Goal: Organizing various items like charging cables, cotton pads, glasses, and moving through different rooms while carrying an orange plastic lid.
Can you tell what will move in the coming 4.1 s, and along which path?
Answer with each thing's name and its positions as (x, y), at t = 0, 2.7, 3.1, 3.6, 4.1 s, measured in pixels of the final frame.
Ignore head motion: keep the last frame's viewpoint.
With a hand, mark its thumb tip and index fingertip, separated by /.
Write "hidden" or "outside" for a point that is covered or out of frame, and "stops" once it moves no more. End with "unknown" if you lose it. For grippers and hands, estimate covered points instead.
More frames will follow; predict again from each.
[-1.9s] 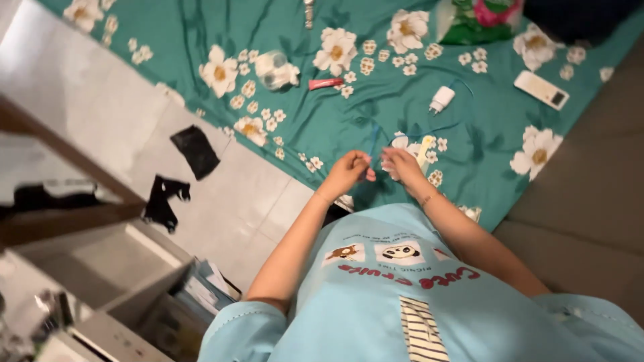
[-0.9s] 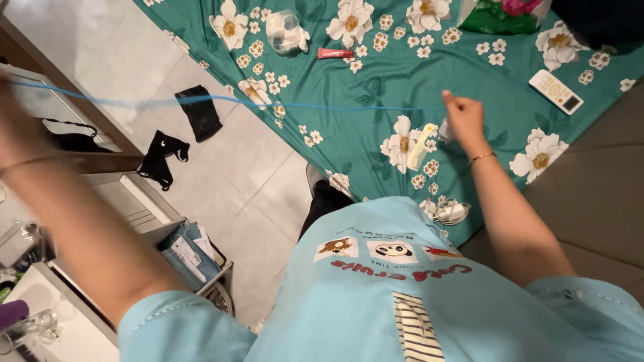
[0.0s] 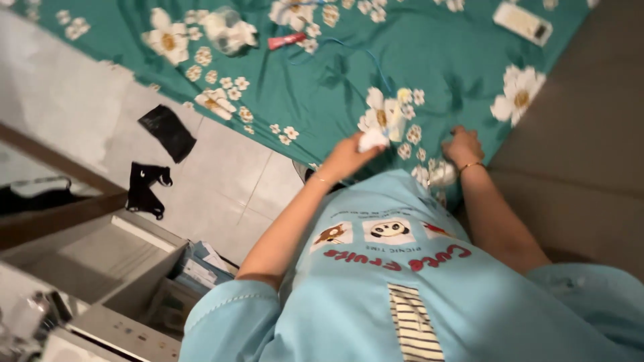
white charger with blue cable: (372, 141) hidden (316, 92) (275, 97) (182, 15)
white charger with white cable: (439, 174) (373, 50) (374, 37) stops
right hand: (442, 140)/(450, 127) (399, 25)/(398, 59) (449, 101)/(440, 105) (300, 96)/(304, 70) (268, 88)/(265, 100)

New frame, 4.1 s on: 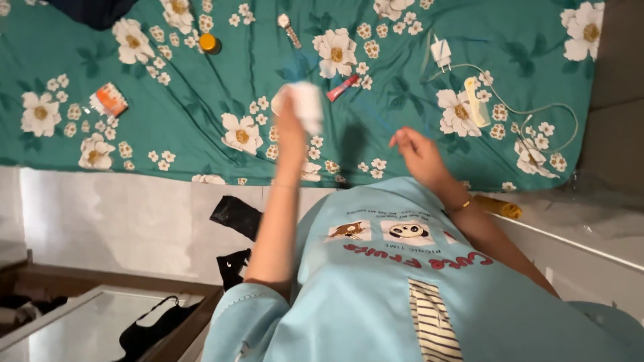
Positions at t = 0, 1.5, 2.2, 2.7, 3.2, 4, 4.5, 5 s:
white charger with blue cable: (306, 107) (376, 141) (388, 157) (366, 97) (370, 130) (363, 84) (386, 147) (382, 102)
left hand: (290, 99)/(300, 91) (371, 125)/(375, 133) (386, 134)/(392, 146) (347, 84)/(359, 85) (365, 113)/(364, 120) (351, 75)/(358, 80) (385, 127)/(380, 135) (360, 86)/(368, 96)
right hand: (400, 133)/(394, 145) (393, 120)/(397, 115) (410, 122)/(412, 138) (368, 142)/(369, 152) (400, 104)/(405, 105) (368, 136)/(370, 144) (411, 105)/(419, 101) (381, 132)/(374, 129)

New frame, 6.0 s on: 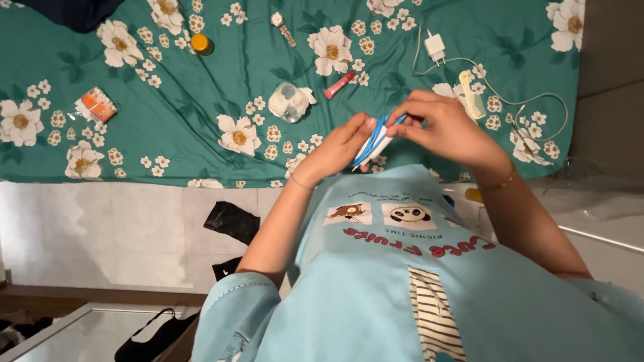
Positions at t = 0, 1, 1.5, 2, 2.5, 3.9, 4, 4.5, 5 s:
white charger with blue cable: (374, 142) (339, 106) (348, 113) (345, 131) (350, 125) (359, 80) (354, 75) (350, 93) (370, 110)
left hand: (371, 123)/(374, 135) (340, 108)/(324, 88) (364, 115)/(336, 94) (356, 141)/(343, 117) (371, 132)/(347, 112) (360, 69)/(358, 50) (355, 64)/(349, 49) (365, 93)/(337, 69) (384, 114)/(370, 95)
right hand: (393, 133)/(392, 123) (367, 159)/(365, 153) (385, 118)/(380, 113) (401, 109)/(404, 103) (392, 109)/(393, 103) (383, 106)/(385, 101) (374, 114)/(376, 111) (405, 89)/(396, 96) (423, 63)/(429, 36)

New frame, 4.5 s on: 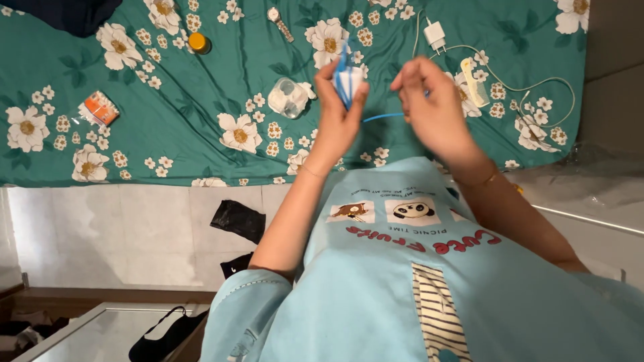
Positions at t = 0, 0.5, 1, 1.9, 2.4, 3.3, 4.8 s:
white charger with blue cable: (348, 85) (369, 103) (370, 112) (376, 123) (370, 107) (367, 116) (374, 178)
left hand: (363, 86)/(335, 61) (383, 106)/(369, 87) (379, 110)/(371, 98) (378, 106)/(379, 107) (377, 109)/(368, 101) (366, 95)/(372, 96) (373, 193)/(356, 170)
right hand: (403, 79)/(395, 87) (422, 52)/(427, 24) (401, 124)/(400, 103) (397, 87)/(397, 79) (397, 99)/(396, 86) (398, 93)/(406, 75) (376, 162)/(364, 165)

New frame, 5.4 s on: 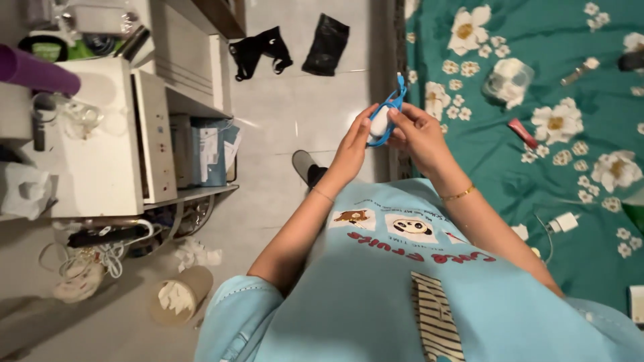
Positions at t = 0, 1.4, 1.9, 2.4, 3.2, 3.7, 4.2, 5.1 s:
white charger with blue cable: (381, 122) (153, 0) (120, 25) outside outside outside stops
clear plastic packet of cotton pads: (98, 20) (98, 20) (98, 20) (98, 20) (102, 8) (71, 15) (83, 96) (157, 263)
black and silver hair clipper: (132, 44) (132, 44) (132, 44) (132, 44) (132, 44) (128, 49) (125, 54) (107, 211)
left hand: (365, 121)/(376, 108) (151, 6)/(157, 9) (123, 21)/(117, 44) (121, 4)/(123, 22) (119, 23)/(129, 35) (102, 36)/(110, 40) (117, 104)/(120, 103) (176, 262)/(182, 259)
right hand: (393, 113)/(385, 112) outside (114, 17)/(94, 6) outside outside (140, 35)/(133, 34) (138, 53)/(133, 46) (114, 214)/(123, 203)

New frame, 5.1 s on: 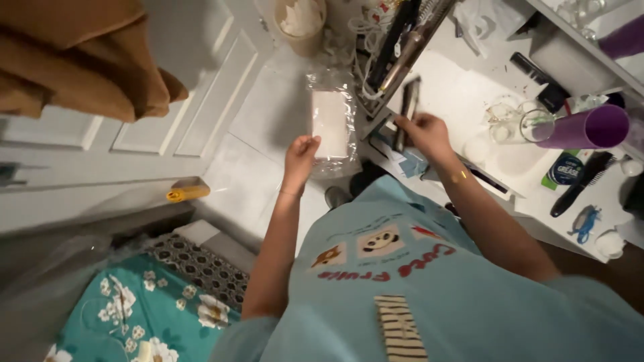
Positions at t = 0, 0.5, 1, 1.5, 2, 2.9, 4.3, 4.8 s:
clear plastic packet of cotton pads: (329, 123) (321, 69) (346, 46) outside (394, 5) (394, 5) (394, 5) hidden
black and silver hair clipper: (408, 113) (386, 28) outside hidden hidden hidden hidden hidden
white tissue pack: (485, 20) (485, 20) (485, 20) (485, 20) (440, 57) (452, 81) outside outside
mirrored cabinet door: (604, 22) (604, 22) (604, 22) (604, 22) (604, 22) (604, 22) (595, 2) outside
left hand: (318, 139)/(318, 140) (309, 80)/(307, 86) (336, 55)/(334, 60) (410, 9)/outside (407, 36)/(403, 49) (410, 87)/(427, 58) outside outside
right hand: (400, 119)/(405, 128) (371, 39)/(387, 51) (397, 8)/(404, 12) (489, 57)/(469, 71) (450, 94)/(438, 96) (454, 125)/(448, 131) outside outside

